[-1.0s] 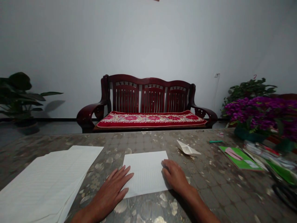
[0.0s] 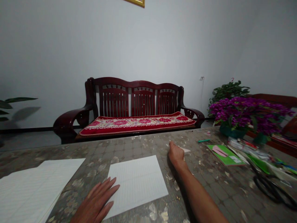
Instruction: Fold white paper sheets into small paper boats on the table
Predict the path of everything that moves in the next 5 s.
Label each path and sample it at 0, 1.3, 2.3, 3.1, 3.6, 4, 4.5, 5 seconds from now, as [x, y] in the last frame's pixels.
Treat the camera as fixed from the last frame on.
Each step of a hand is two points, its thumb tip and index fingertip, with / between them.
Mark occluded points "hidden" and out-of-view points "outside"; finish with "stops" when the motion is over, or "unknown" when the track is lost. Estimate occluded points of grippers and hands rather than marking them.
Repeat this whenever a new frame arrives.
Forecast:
white lined paper sheet: [135, 183] [135, 183] [135, 186] [133, 185] [132, 189] [132, 185] stops
small white paper boat: [182, 149] [176, 153] stops
left hand: [111, 203]/[119, 187] [112, 205]/[119, 187] outside/[121, 191] [97, 222]/[112, 193] [102, 209]/[106, 208] [103, 189]/[101, 200] [102, 187]/[101, 194] [102, 188]/[101, 191]
right hand: [174, 149]/[171, 146] [191, 160]/[184, 153] [162, 200]/[149, 186] [159, 196]/[148, 187] [156, 189]/[157, 197] [151, 175]/[154, 181] [153, 171]/[155, 175] [153, 171]/[155, 174]

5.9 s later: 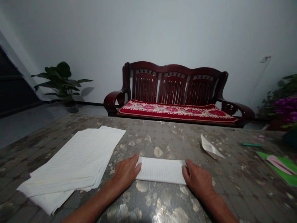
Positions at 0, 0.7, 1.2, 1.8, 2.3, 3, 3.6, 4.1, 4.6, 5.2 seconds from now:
white lined paper sheet: [162, 170] [161, 170] [164, 170] [164, 170] [170, 170] [162, 169] [163, 170] [152, 164] [157, 168] [167, 173]
left hand: [138, 163]/[137, 162] [137, 162]/[138, 158] [146, 166]/[151, 166] [156, 168]/[160, 160] [159, 174]/[162, 160] [152, 173]/[152, 158] [139, 167]/[139, 155] [144, 157]/[145, 150] [157, 160]/[158, 150] [144, 164]/[156, 159]
right hand: [185, 167]/[187, 170] [186, 167]/[187, 167] [183, 166]/[180, 162] [183, 166]/[182, 164] [157, 162]/[159, 151] [171, 167]/[176, 155] [191, 174]/[190, 161] [169, 156]/[166, 149] [170, 166]/[169, 149] [182, 169]/[179, 168]

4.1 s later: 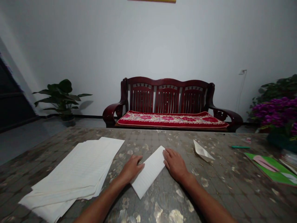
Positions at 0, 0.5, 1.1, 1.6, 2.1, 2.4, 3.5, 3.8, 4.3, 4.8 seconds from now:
white lined paper sheet: [150, 171] [154, 173] [164, 178] [166, 179] [164, 161] [164, 160] [164, 167] [164, 167] [164, 169] [165, 170]
left hand: [142, 165]/[143, 158] [153, 163]/[155, 156] [142, 171]/[153, 165] [152, 178]/[158, 175] [151, 166]/[150, 169] [152, 163]/[148, 168] [147, 170]/[146, 175] [146, 172]/[146, 176] stops
right hand: [166, 162]/[162, 155] [167, 171]/[165, 154] [177, 173]/[175, 172] [177, 175]/[173, 172] [177, 168]/[178, 176] [178, 167]/[179, 166] [182, 170]/[176, 164] [182, 171]/[175, 164] [181, 174]/[175, 167] [181, 177]/[176, 173]

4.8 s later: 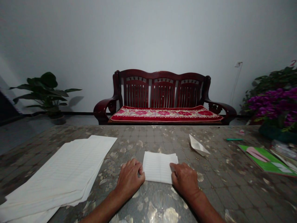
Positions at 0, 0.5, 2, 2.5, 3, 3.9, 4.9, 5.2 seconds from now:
white lined paper sheet: [159, 167] [151, 160] [156, 162] [156, 161] [157, 161] [157, 160] [152, 166] [152, 166]
left hand: [140, 172]/[141, 175] [133, 168]/[134, 169] [153, 167]/[156, 163] [155, 169]/[156, 158] [156, 173]/[157, 158] [156, 173]/[158, 157] [139, 158]/[139, 154] [139, 158]/[141, 153]
right hand: [176, 173]/[171, 169] [166, 163]/[163, 161] [168, 160]/[162, 154] [168, 161]/[163, 153] [168, 161]/[164, 153] [169, 161]/[164, 153] [169, 164]/[162, 156] [169, 164]/[162, 155]

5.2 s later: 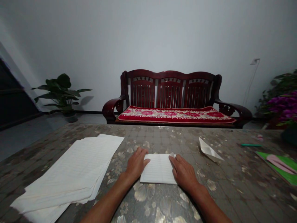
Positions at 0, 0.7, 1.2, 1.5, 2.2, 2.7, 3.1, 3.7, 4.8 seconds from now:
white lined paper sheet: [159, 168] [164, 168] [165, 167] [165, 168] [169, 166] [162, 165] [160, 168] [167, 167] [166, 164]
left hand: [146, 159]/[148, 154] [163, 168]/[159, 162] [162, 167]/[162, 156] [162, 168]/[162, 156] [159, 168]/[161, 158] [159, 166]/[160, 156] [150, 170]/[151, 157] [144, 172]/[148, 158] [169, 183]/[167, 163]
right hand: [177, 168]/[170, 158] [176, 165]/[171, 161] [178, 165]/[172, 159] [178, 166]/[172, 159] [159, 160]/[158, 150] [160, 163]/[164, 153] [169, 168]/[172, 156] [146, 172]/[149, 159] [177, 158]/[176, 147]

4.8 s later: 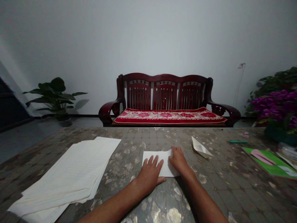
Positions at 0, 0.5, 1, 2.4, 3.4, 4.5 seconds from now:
white lined paper sheet: [161, 163] [156, 154] hidden [159, 159] [153, 158] [152, 158]
left hand: [164, 180]/[163, 162] [155, 168]/[163, 162] unknown
right hand: [171, 157]/[171, 147] [171, 153]/[168, 147] [178, 139]/[176, 136] [171, 181]/[164, 154] [163, 167]/[165, 172] [163, 161]/[164, 165]

